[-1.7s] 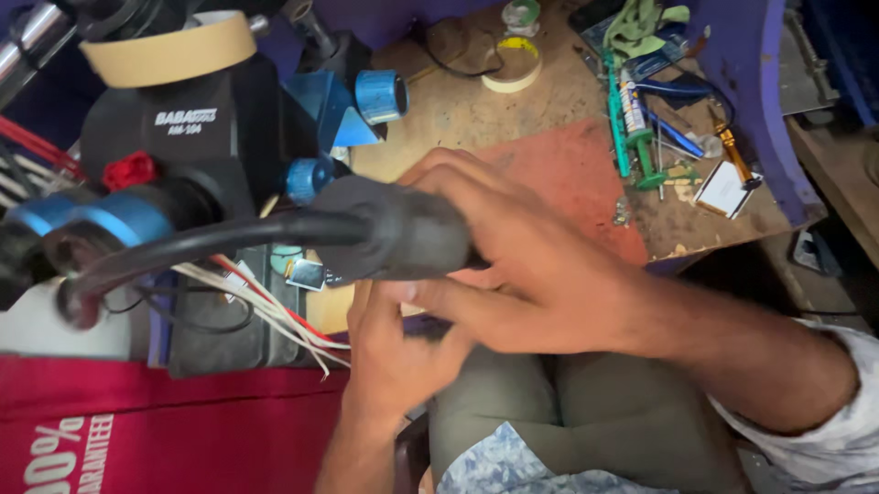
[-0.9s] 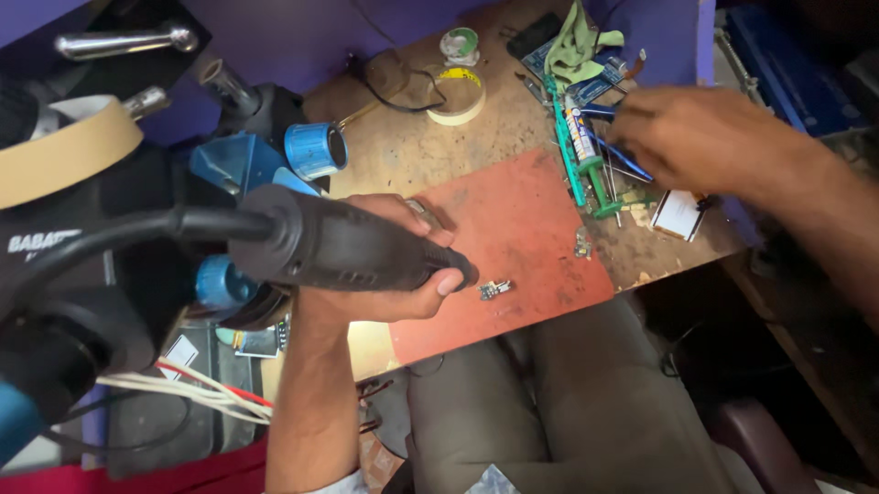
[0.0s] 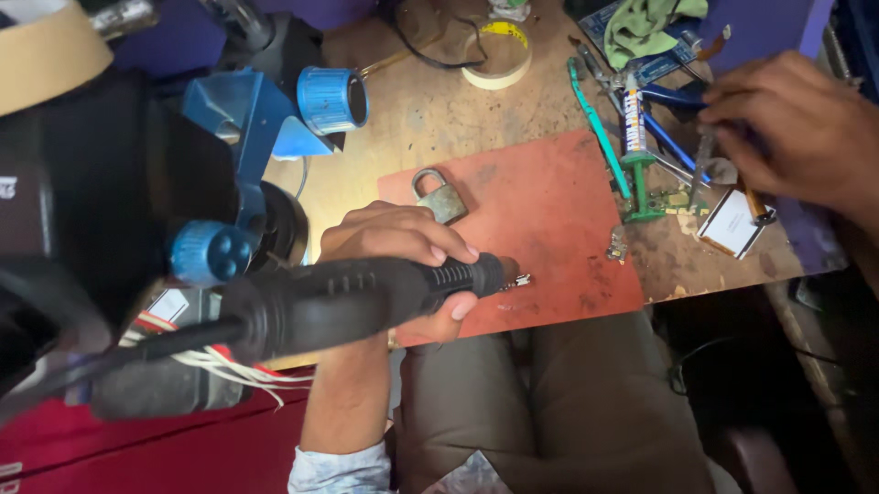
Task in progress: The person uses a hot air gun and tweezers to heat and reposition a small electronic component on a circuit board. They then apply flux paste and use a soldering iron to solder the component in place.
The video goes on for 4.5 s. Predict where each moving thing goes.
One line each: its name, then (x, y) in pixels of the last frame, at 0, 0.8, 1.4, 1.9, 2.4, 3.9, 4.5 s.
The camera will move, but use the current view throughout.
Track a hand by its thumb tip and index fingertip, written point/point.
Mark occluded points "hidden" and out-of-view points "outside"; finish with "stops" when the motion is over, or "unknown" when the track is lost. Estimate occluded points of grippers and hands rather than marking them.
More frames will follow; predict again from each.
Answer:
black hot air gun: (371, 295) (372, 282) (391, 273) (398, 269) (398, 266) stops
metal tweezers: (702, 162) (617, 300) (616, 303) (614, 302) (614, 300) stops
left hand: (478, 295)/(428, 250) (460, 289)/(423, 253) (473, 293)/(443, 249) (481, 292)/(452, 250) (481, 287)/(452, 248) stops
right hand: (714, 133)/(713, 110) (581, 303)/(576, 287) (577, 309)/(573, 300) (574, 309)/(573, 299) (576, 308)/(573, 299) (577, 302)/(570, 294) (578, 301)/(565, 293)

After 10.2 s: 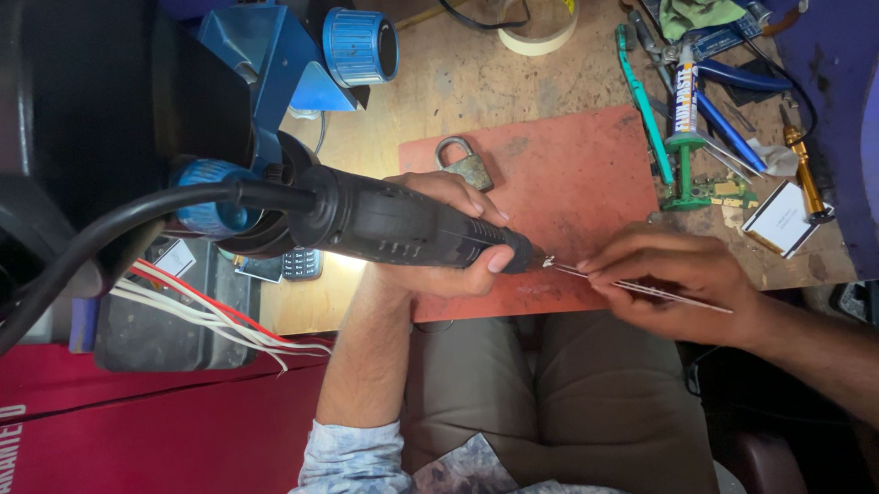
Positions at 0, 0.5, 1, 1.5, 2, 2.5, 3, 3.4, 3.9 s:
black hot air gun: (412, 225) (417, 225) (421, 227) (421, 227) (425, 229) stops
left hand: (500, 254)/(471, 207) (505, 259)/(476, 214) (508, 261)/(479, 215) (508, 263)/(481, 215) (510, 263)/(481, 217) stops

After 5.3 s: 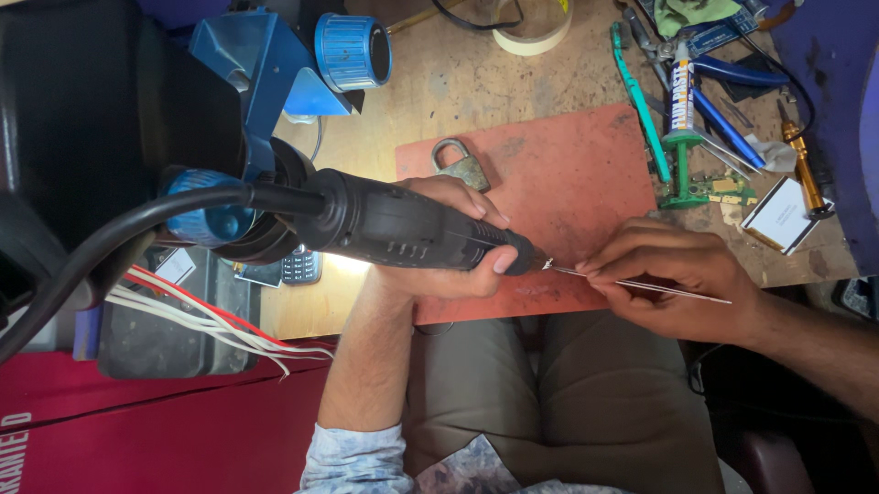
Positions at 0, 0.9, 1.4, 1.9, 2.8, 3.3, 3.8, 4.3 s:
metal tweezers: (639, 284) (653, 293) (648, 295) (641, 293) (636, 302) (641, 303) (660, 301) (660, 299)

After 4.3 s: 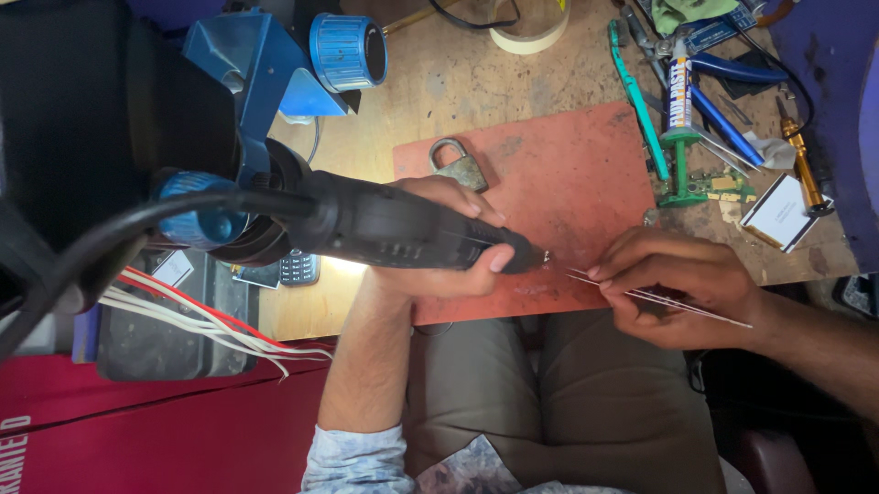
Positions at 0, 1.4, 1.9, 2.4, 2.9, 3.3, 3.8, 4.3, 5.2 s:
black hot air gun: (412, 229) (391, 235) (391, 236) (395, 235) (409, 235) (410, 233) (402, 234) (397, 235) (403, 232)
metal tweezers: (659, 299) (620, 282) stops
left hand: (502, 254)/(468, 208) (485, 252)/(447, 211) (486, 253)/(447, 210) (489, 252)/(449, 213) (497, 257)/(462, 214) stops
right hand: (607, 295)/(613, 288) (593, 291)/(588, 273) stops

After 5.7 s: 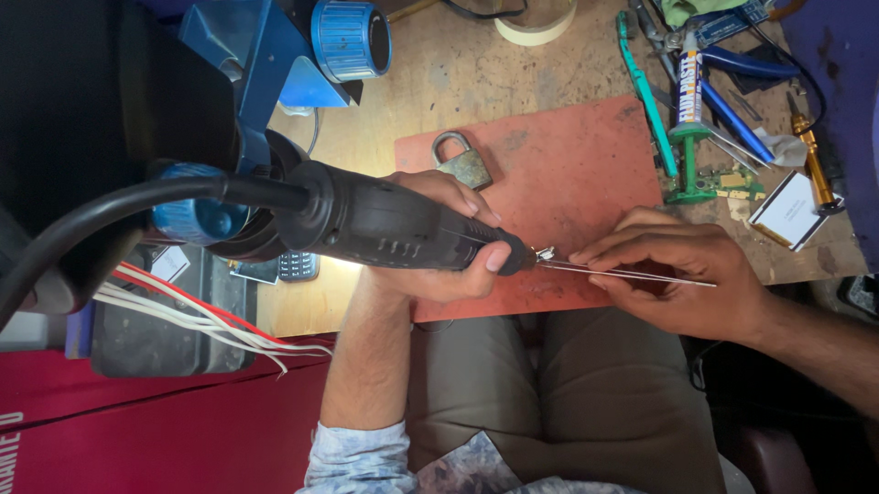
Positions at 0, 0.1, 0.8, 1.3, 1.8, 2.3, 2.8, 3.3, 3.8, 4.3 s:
black hot air gun: (408, 226) (408, 226) (404, 229) (380, 236) (374, 234) (371, 295) (311, 377) (278, 399) (235, 414) (231, 414)
metal tweezers: (628, 274) (628, 275) (629, 276) (655, 275) (652, 274) (715, 236) (643, 182) (587, 139) (588, 126) hidden
metal padlock: (463, 162) (463, 162) (463, 162) (463, 162) (463, 162) (463, 162) (463, 162) (463, 162) (462, 166) (523, 148)
left hand: (502, 250)/(463, 205) (500, 250)/(462, 206) (500, 249)/(463, 206) (485, 231)/(438, 195) (482, 221)/(427, 185) (471, 272)/(416, 234) (397, 344)/(320, 310) (360, 364)/(284, 334) (285, 401)/(222, 365) (273, 407)/(215, 364)
right hand: (599, 285)/(592, 269) (598, 284)/(592, 270) (600, 286)/(593, 269) (618, 281)/(623, 265) (618, 282)/(623, 266) (650, 221)/(661, 217) (670, 145)/(674, 123) (582, 219)/(579, 173) (490, 196)/(457, 149) (534, 183)/(521, 134)

